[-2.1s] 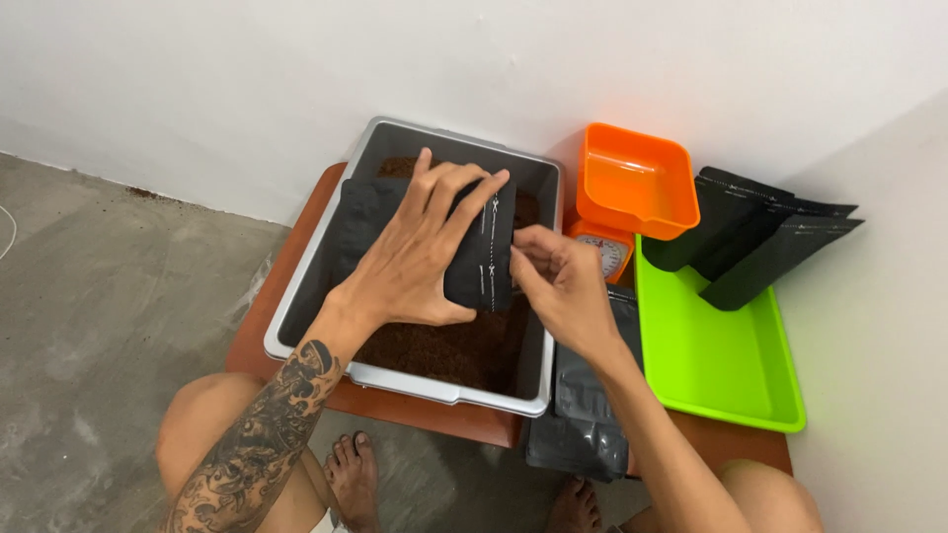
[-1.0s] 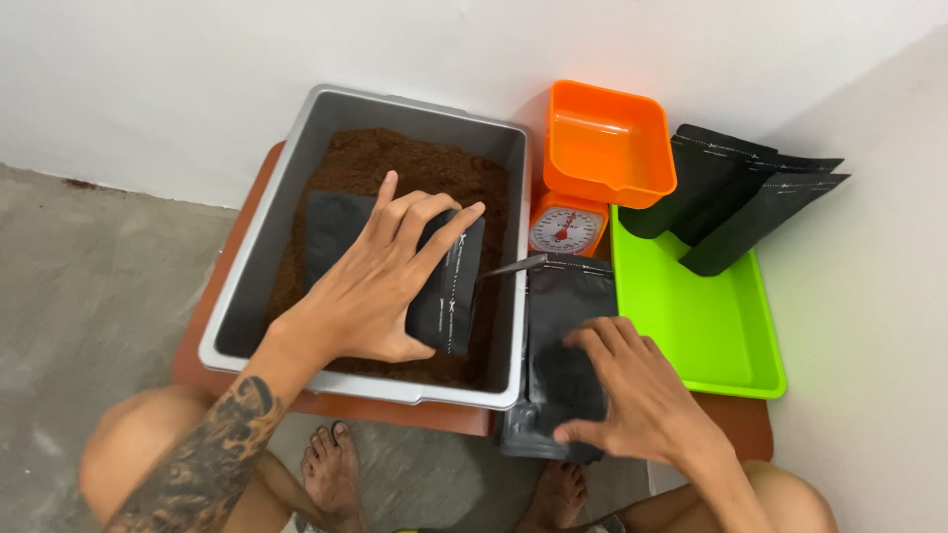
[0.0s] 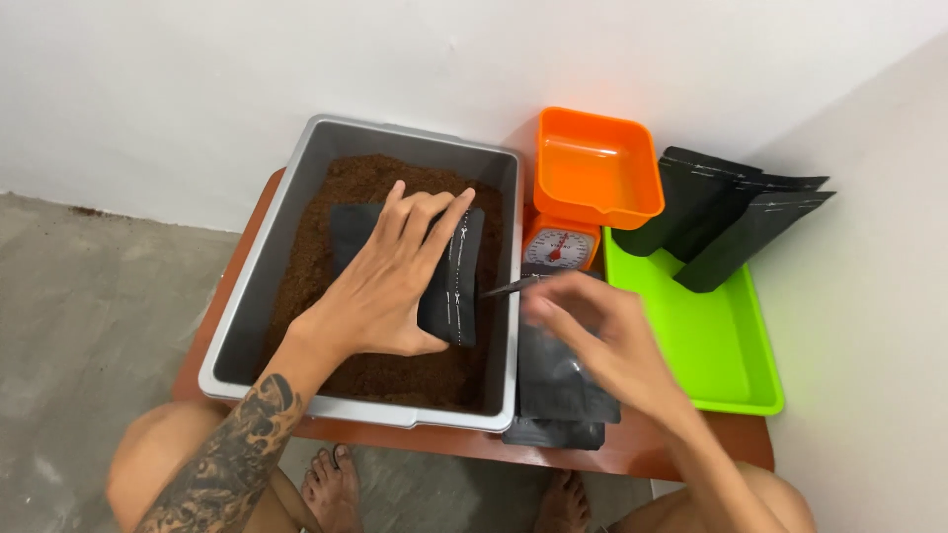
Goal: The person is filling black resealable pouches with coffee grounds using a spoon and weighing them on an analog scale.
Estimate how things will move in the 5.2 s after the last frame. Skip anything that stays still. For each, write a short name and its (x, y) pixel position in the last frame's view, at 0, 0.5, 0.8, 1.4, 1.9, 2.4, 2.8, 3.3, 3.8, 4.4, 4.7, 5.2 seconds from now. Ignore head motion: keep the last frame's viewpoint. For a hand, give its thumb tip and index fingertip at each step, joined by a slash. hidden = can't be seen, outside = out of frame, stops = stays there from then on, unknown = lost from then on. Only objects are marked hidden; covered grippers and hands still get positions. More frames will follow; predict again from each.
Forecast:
black resealable pouch: (412, 269) (422, 278) (402, 276) (403, 276) (452, 272) (465, 268) (473, 248) (450, 258) (428, 283) (358, 257) (365, 251) (338, 243)
metal spoon: (507, 289) (507, 289) (507, 289) (507, 289) (507, 289) (507, 289) (507, 289) (507, 289) (507, 289) (507, 289) (507, 289) (468, 297)
left hand: (454, 344)/(467, 196) (471, 353)/(460, 197) (454, 344)/(463, 203) (435, 346)/(473, 207) (408, 340)/(454, 208) (371, 340)/(419, 208) (365, 331)/(372, 201) (344, 234)/(353, 248) (447, 387)/(426, 212) (416, 308)/(423, 192) (415, 312)/(433, 193) (393, 292)/(398, 177)
right hand: (532, 305)/(524, 306) (465, 292)/(455, 283) (475, 287)/(469, 272) (450, 273)/(445, 273) (479, 271)/(496, 266) (535, 251)/(543, 260) (533, 253)/(549, 258) (502, 262)/(525, 257) (438, 288)/(484, 303) (512, 202)/(470, 229) (467, 239)/(463, 214) (496, 287)/(497, 275)

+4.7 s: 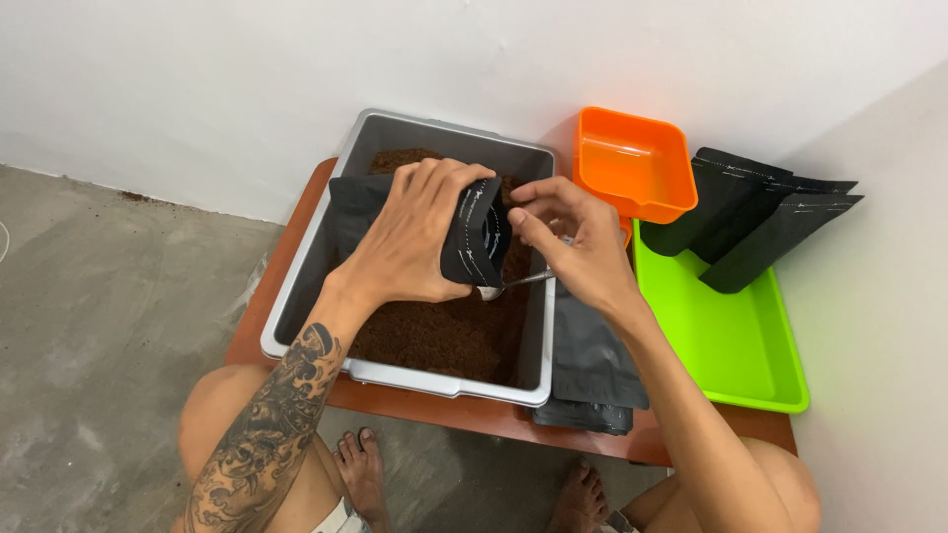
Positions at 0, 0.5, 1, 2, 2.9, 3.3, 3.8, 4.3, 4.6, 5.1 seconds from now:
black resealable pouch: (424, 227) (400, 218) (377, 208) (363, 206) (368, 222) (369, 228) (402, 230) (365, 225) (369, 227) (374, 230)
metal spoon: (518, 281) (510, 276) (509, 181) (474, 210) (493, 242) (549, 205) (444, 215) (487, 243) (486, 257) (542, 176)
left hand: (463, 287)/(490, 174) (444, 267)/(459, 159) (427, 258)/(431, 141) (414, 258)/(411, 134) (421, 278)/(424, 156) (421, 283)/(424, 162) (450, 278)/(446, 168) (417, 276)/(416, 158) (419, 279)/(424, 164) (424, 282)/(428, 166)
right hand: (518, 219)/(514, 196) (535, 271)/(536, 260) (531, 191)/(523, 183) (508, 205)/(494, 207) (517, 230)/(503, 237) (604, 193)/(584, 197) (493, 226)/(473, 224) (522, 222)/(514, 233) (514, 239)/(502, 249) (606, 158)/(583, 161)

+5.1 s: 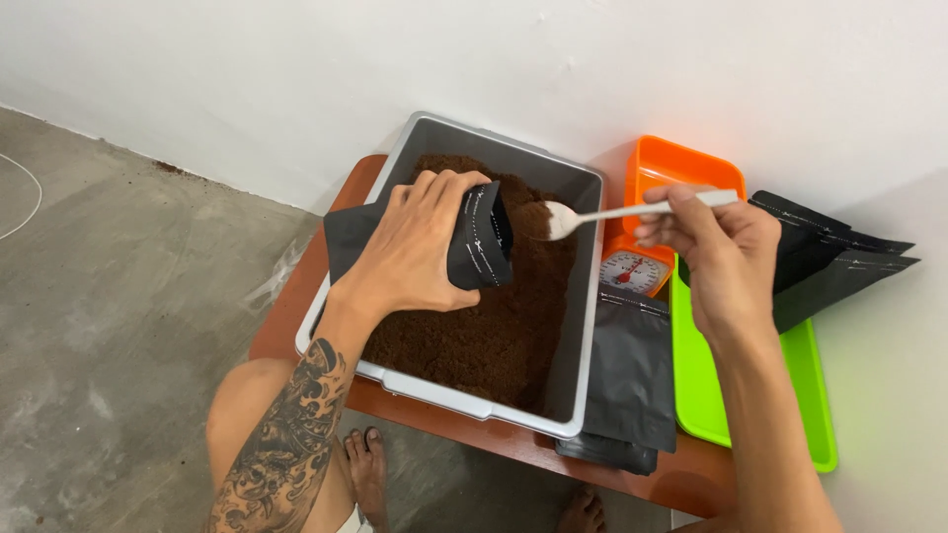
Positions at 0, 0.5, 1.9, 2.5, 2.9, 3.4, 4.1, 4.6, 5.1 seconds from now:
black resealable pouch: (424, 238) (422, 235) (448, 247) (425, 239) (424, 241) (441, 249) (427, 240) (425, 240) (442, 244)
metal spoon: (622, 212) (646, 202) (517, 259) (539, 279) (576, 269) (567, 232) (531, 264) (570, 255) (583, 215)
left hand: (467, 296)/(486, 180) (476, 291)/(479, 179) (487, 308)/(509, 189) (471, 296)/(488, 178) (469, 298)/(487, 183) (482, 308)/(503, 192) (472, 296)/(488, 180) (469, 296)/(487, 182) (492, 302)/(501, 190)
right hand: (677, 194)/(650, 194) (707, 187)/(676, 190) (537, 263)/(517, 259) (561, 259)/(553, 268) (607, 255)/(589, 259) (592, 225)/(575, 241) (546, 253)/(534, 258) (601, 242)/(581, 242) (611, 203)/(586, 209)

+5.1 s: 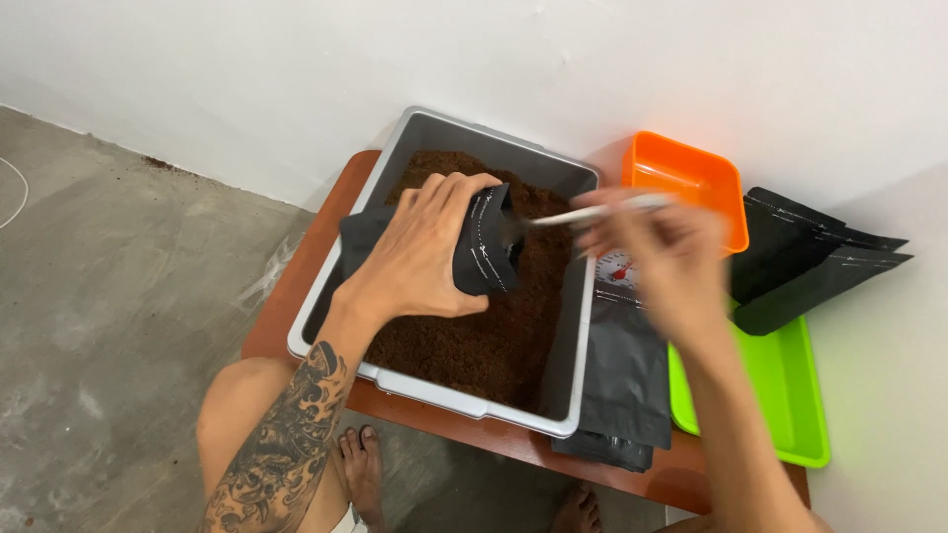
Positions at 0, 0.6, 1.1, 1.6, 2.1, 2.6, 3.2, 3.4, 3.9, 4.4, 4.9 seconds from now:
black resealable pouch: (438, 241) (459, 248) (431, 237) (435, 237) (441, 245) (439, 234) (438, 238) (436, 238) (450, 245) (439, 237) (432, 233)
metal spoon: (581, 213) (526, 234) (646, 231) (579, 258) (597, 222) (645, 222) (543, 274) (586, 261) (605, 242) (633, 213) (518, 264)
left hand: (488, 301)/(497, 188) (502, 307)/(516, 196) (478, 285)/(487, 177) (476, 293)/(492, 177) (489, 299)/(500, 190) (483, 287)/(490, 176) (476, 290)/(490, 174) (477, 291)/(489, 173) (492, 301)/(507, 193) (484, 288)/(491, 179) (473, 281)/(484, 166)
right hand: (608, 201)/(583, 207) (542, 238)/(528, 238) (702, 216)/(682, 219) (604, 249)/(595, 256) (647, 211)/(624, 223) (717, 205)/(692, 215) (566, 260)/(554, 265) (620, 251)/(605, 250) (557, 255)/(536, 256) (706, 198)/(680, 204) (517, 255)/(508, 263)

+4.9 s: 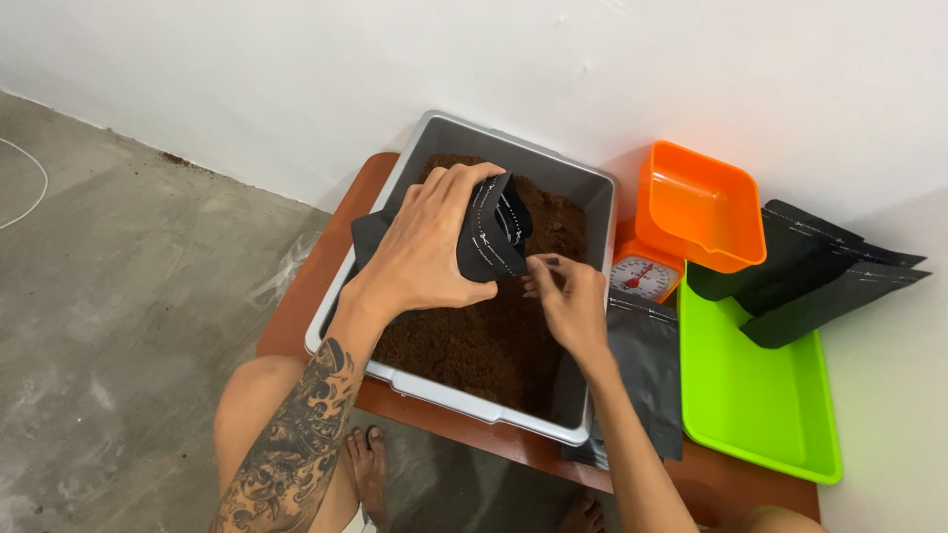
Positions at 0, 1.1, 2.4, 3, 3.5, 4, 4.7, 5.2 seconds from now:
black resealable pouch: (449, 235) (471, 248) (499, 218) (560, 212) (623, 208) (624, 206) (621, 190) (629, 165)
metal spoon: (533, 269) hidden (553, 319) (556, 312) stops
left hand: (488, 285)/(503, 171) (506, 302)/(524, 195) (556, 248)/(486, 151) (586, 275)/(484, 136) (529, 254)/(531, 254) (535, 250)/(528, 255) (534, 232)/(530, 236) (525, 222)/(516, 231)
right hand: (531, 260)/(521, 267) (554, 280)/(535, 271) (582, 315)/(598, 300) (582, 275)/(597, 291) (644, 255)/(650, 252) (647, 251)/(652, 256) (627, 253)/(635, 249) (642, 251)/(647, 248)

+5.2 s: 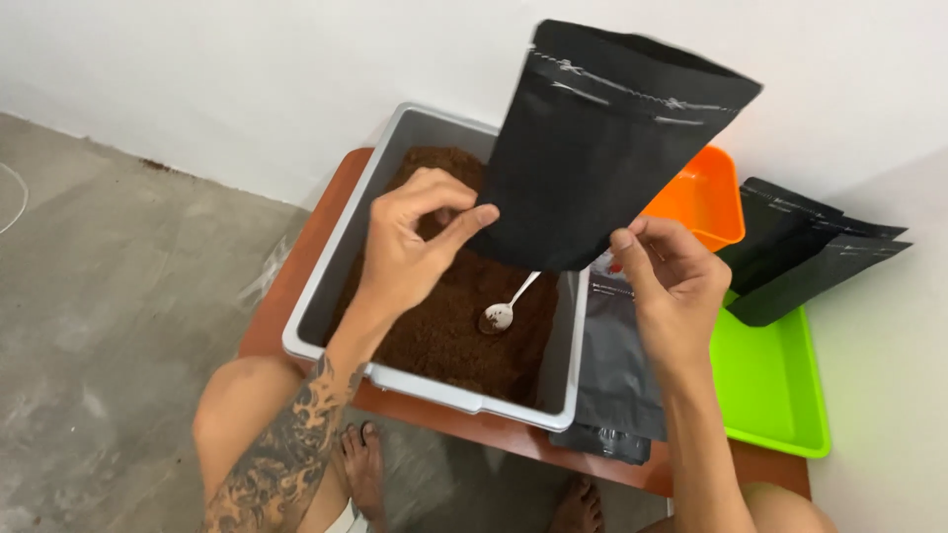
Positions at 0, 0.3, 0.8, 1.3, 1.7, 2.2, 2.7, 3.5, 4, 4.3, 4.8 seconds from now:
black resealable pouch: (597, 148) (587, 155) (603, 184) (604, 146) (615, 153) (494, 197) (411, 188) (398, 183) (394, 181) (398, 180) (434, 194)
metal spoon: (515, 298) (515, 298) (515, 298) (515, 298) (515, 298) (515, 298) (510, 294) (496, 285) (502, 237) (509, 231) (513, 251)
left hand: (495, 210)/(487, 220) (494, 210)/(488, 219) (499, 238)/(499, 233) (500, 227)/(493, 224) (502, 225)/(498, 216) (551, 287)/(428, 104) (481, 213)/(354, 112) (471, 215)/(343, 111) (468, 208)/(342, 106) (468, 211)/(344, 108) (472, 230)/(410, 132)
right hand: (617, 234)/(621, 232) (602, 235)/(605, 235) (606, 245)/(617, 242) (598, 248)/(611, 250) (599, 251)/(616, 257) (538, 268)/(538, 281) (543, 269)/(530, 274) (546, 262)/(534, 262) (528, 264)/(532, 259) (539, 257)/(542, 250) (550, 260)/(535, 263)

